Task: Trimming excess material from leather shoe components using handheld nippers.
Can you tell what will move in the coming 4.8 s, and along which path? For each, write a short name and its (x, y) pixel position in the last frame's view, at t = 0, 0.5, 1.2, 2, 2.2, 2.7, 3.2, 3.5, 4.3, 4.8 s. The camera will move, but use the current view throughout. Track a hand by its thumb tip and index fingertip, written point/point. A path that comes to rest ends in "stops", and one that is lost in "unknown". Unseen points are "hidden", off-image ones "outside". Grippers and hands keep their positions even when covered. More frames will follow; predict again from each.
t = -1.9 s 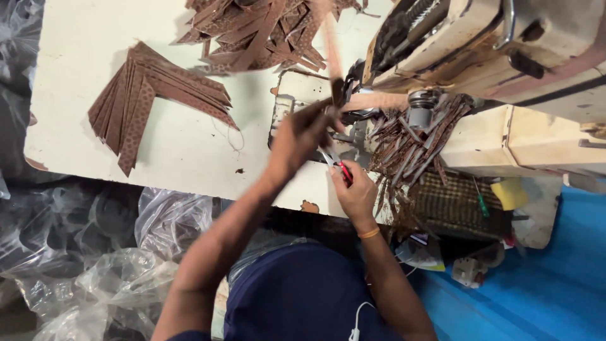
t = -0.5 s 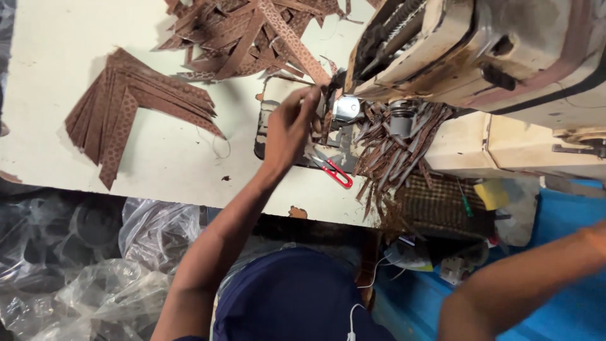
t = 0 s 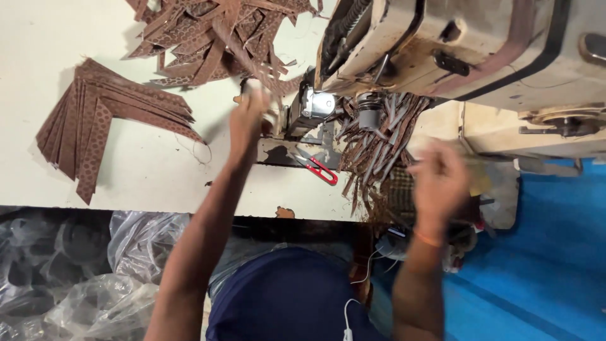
red-handled thread nippers: (318, 169) (318, 169) (297, 182) (300, 208) (287, 214) (281, 226) (290, 219) (314, 201) (294, 215) (305, 235)
V-shaped brown leather piece: (273, 83) (264, 124) stops
thin brown leather strip: hidden (358, 150) (274, 198) (287, 193) (290, 196) (284, 196) (280, 197) (283, 195) (284, 195) (276, 203)
left hand: (260, 92)/(272, 105) (306, 167)/(313, 169) (257, 208)/(258, 201) (264, 221)/(273, 197) (264, 224)/(272, 203) (260, 227)/(266, 207) (260, 229)/(265, 209) (261, 228)/(266, 209) (260, 225)/(266, 206) (265, 226)/(265, 208)
right hand: (442, 150)/(453, 144) (352, 163)/(352, 164) (305, 187)/(311, 179) (313, 202)/(312, 196) (295, 212)/(301, 204) (292, 214)/(298, 210) (293, 215)/(298, 211) (317, 201)/(322, 199) (313, 186)/(315, 189) (282, 200)/(283, 197)

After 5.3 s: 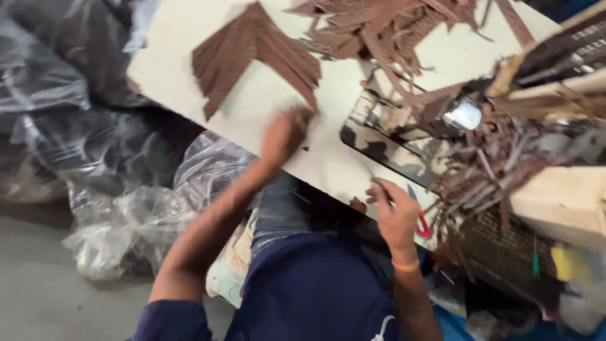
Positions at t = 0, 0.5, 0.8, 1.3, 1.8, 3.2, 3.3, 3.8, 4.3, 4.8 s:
thin brown leather strip: (381, 188) (390, 185) (411, 191) (417, 206) (396, 177) (381, 184) (384, 183) (398, 189) stops
V-shaped brown leather piece: hidden (241, 43) (349, 157) (374, 184) (374, 186) (391, 169) (392, 178) (400, 208) (393, 220) (397, 219)
left hand: (308, 128)/(315, 121) (243, 57)/(236, 53) (335, 154)/(339, 145) (365, 183)/(365, 182) (363, 184)/(363, 184) (380, 164)/(383, 159) (380, 175)/(385, 169) (383, 207)/(389, 196) (381, 209)/(380, 197) (387, 213)/(377, 204)
right hand: (373, 190)/(370, 181) (394, 183)/(392, 173) (404, 173)/(405, 162) (394, 186)/(394, 186) (392, 187)/(391, 189) (385, 218)/(380, 205) (393, 214)/(390, 201) (403, 196)/(400, 187) (406, 189)/(416, 187) (409, 185)/(423, 181)

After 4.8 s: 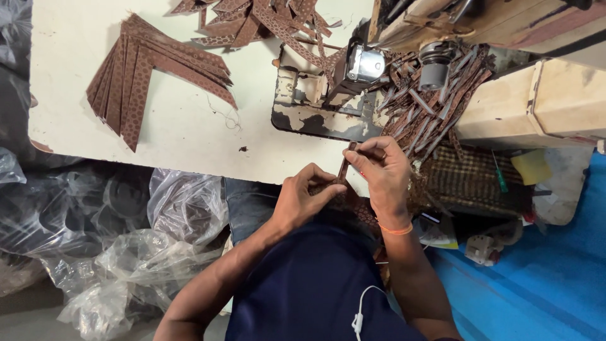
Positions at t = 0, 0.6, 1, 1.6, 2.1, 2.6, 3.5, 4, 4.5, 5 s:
red-handled thread nippers: (365, 170) (365, 170) (365, 170) (365, 170) (365, 170) (365, 170) (322, 127) (326, 140) (350, 146) (353, 146)
V-shaped brown leather piece: (325, 63) (325, 63) (325, 63) (325, 63) (325, 63) (325, 63) (279, 117) (224, 112) hidden hidden
thin brown leather strip: (346, 164) (345, 133) (341, 93) (337, 89) (344, 83) (329, 59) (314, 68) (314, 68) (337, 52) (361, 36)
V-shaped brown leather piece: (348, 193) (346, 160) (360, 86) (362, 72) (364, 60) (352, 62) (356, 67) (356, 67) (352, 67) (349, 36)
left hand: (341, 189)/(332, 183) (341, 150)/(329, 127) (354, 82)/(342, 66) (353, 71)/(341, 54) (350, 71)/(342, 40) (365, 102)/(339, 64) (291, 114)/(283, 106) (233, 108)/(224, 101) (348, 88)/(354, 69) (355, 78)/(355, 48)
right hand: (352, 155)/(364, 148) (342, 166)/(348, 148) (349, 103)/(359, 69) (351, 88)/(363, 59) (363, 80)/(377, 49) (374, 166)/(381, 150) (333, 107)/(322, 128) (330, 127)/(321, 136) (343, 143)/(346, 141) (342, 144)/(343, 139)

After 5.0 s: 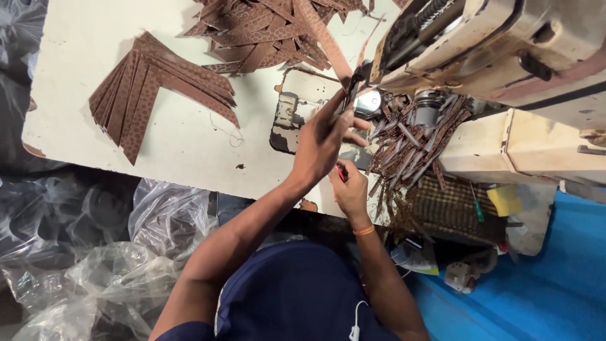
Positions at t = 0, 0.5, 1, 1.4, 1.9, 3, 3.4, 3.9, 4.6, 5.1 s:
red-handled thread nippers: (341, 171) (347, 162) (347, 162) (347, 162) (347, 162) (336, 186) (303, 193) (311, 187) (311, 182) (303, 202)
thin brown leather strip: (357, 81) (366, 90) (341, 58) hidden hidden hidden hidden hidden hidden hidden
V-shaped brown leather piece: (345, 76) (358, 70) (336, 33) (322, 99) stops
thin brown leather strip: hidden hidden hidden (420, 131) (325, 176) (301, 178) (291, 186) (288, 187) (290, 184) (293, 178)
left hand: (350, 114)/(349, 87) (345, 87)/(351, 84) (334, 33)/(339, 52) (318, 121)/(327, 128) (325, 156)/(328, 162) (285, 216)/(293, 203) (282, 217)/(290, 204) (276, 214)/(286, 204) stops
right hand: (331, 169)/(331, 164) (556, 205)/(547, 189) (605, 210)/(595, 203) (432, 125)/(440, 125) (334, 200)/(329, 196) (334, 189)/(336, 191) (308, 196)/(315, 194) (314, 192)/(318, 192) (316, 191)/(317, 190) (313, 187)/(313, 188)

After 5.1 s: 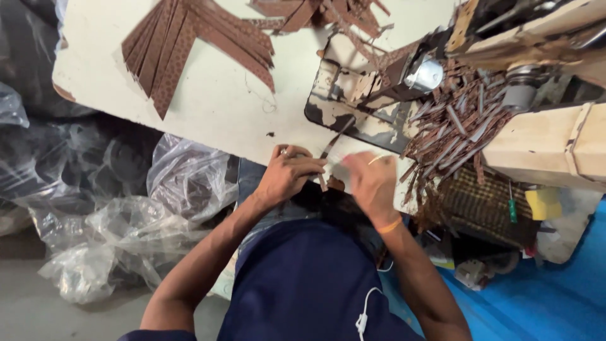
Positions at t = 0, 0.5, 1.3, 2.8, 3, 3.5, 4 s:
red-handled thread nippers: (343, 169) (372, 145) (387, 153) stops
thin brown leather strip: (331, 144) (327, 146) (349, 149) (354, 154) (351, 149) (375, 160) (375, 167)
V-shaped brown leather piece: hidden hidden (187, 20) (361, 165) (358, 148) (372, 186) (373, 196)
left hand: (310, 179)/(319, 171) (310, 175)/(318, 168) (191, 28)/(180, 26) (351, 154)/(353, 153) (349, 140)/(350, 139) (361, 176)/(367, 166) (365, 188)/(366, 181)
right hand: (355, 155)/(354, 155) (371, 149)/(377, 147) (349, 163)/(342, 155) (353, 177)/(348, 171) (351, 188)/(348, 183) (378, 168)/(379, 164) (380, 171)/(381, 163)

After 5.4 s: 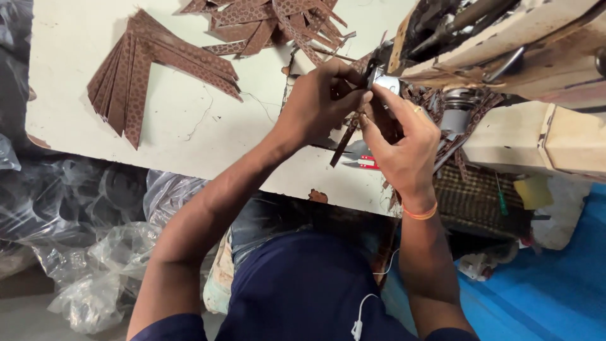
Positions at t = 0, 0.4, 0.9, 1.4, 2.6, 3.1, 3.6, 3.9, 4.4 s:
red-handled thread nippers: (365, 164) (365, 164) (365, 164) (365, 164) (339, 126) (373, 147) stops
V-shaped brown leather piece: (317, 61) (317, 61) (317, 61) (317, 61) (260, 105) hidden hidden hidden hidden
thin brown leather strip: (351, 128) (353, 121) (361, 114) (333, 73) (363, 67) (369, 64) (377, 61) (379, 50) (380, 66)
V-shaped brown leather piece: (373, 102) (372, 95) (378, 87) (360, 87) (392, 85) (378, 75) (361, 55) (367, 47) (372, 41)
left hand: (364, 94)/(355, 82) (355, 96)/(354, 68) (354, 93)/(358, 67) (357, 120)/(341, 83) (253, 115)/(255, 100) (358, 75)/(365, 80) (370, 99)/(369, 73) (375, 83)/(371, 61) (368, 71)/(369, 62)
right hand: (365, 111)/(376, 88) (365, 109)/(381, 81) (375, 104)/(390, 77) (368, 172)/(374, 157) (346, 129)/(328, 138) (383, 131)/(393, 110) (402, 108)/(401, 68) (425, 112)/(430, 82) unknown

